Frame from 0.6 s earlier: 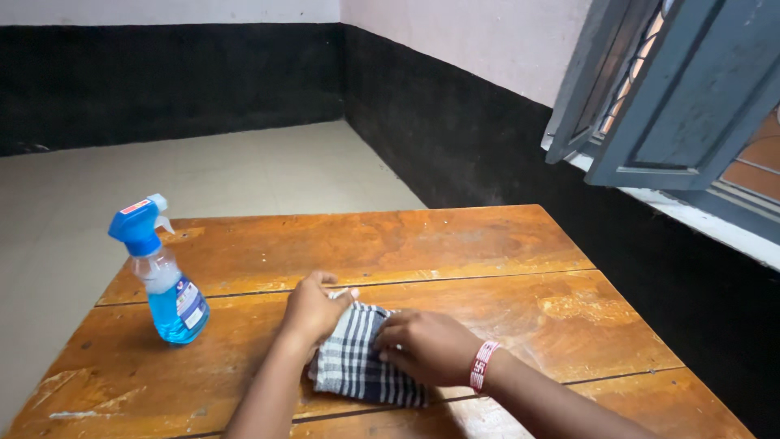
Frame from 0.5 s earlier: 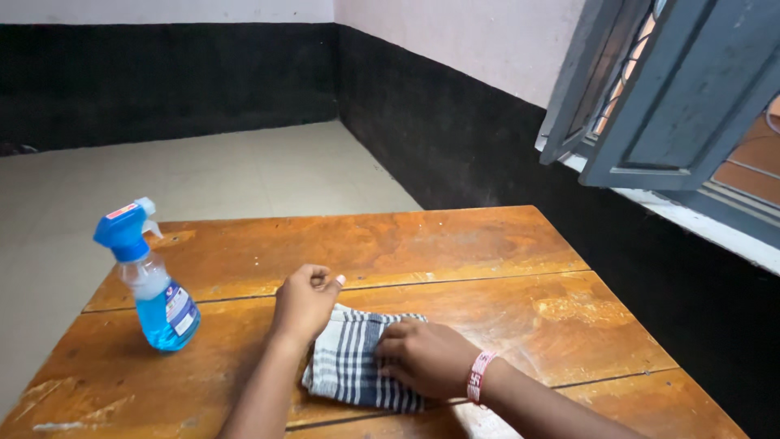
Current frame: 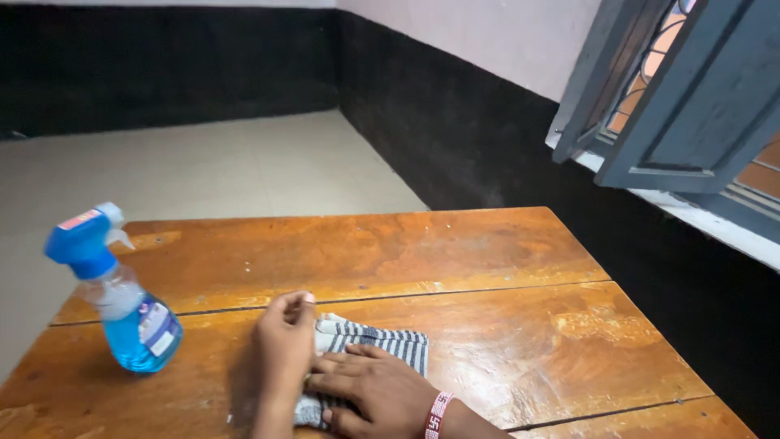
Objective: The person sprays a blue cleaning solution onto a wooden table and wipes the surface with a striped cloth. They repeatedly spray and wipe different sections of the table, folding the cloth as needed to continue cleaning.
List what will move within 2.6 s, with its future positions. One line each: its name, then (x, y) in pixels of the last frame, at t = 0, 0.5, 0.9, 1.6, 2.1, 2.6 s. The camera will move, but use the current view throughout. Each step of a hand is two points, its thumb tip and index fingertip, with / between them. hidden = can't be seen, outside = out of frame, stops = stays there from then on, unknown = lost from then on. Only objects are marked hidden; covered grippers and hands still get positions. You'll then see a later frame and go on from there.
striped cloth: (366, 366) (516, 286) (433, 398) (509, 392) (669, 415) outside
left hand: (308, 299)/(304, 295) (294, 291)/(294, 296) (309, 302)/(305, 300) (330, 320)/(321, 311) (339, 357)/(317, 320) (340, 384)/(313, 343)
right hand: (330, 420)/(308, 384) (477, 277)/(478, 247) outside/(380, 383) (454, 410)/(457, 359) (607, 400)/(607, 356) outside/(506, 398)

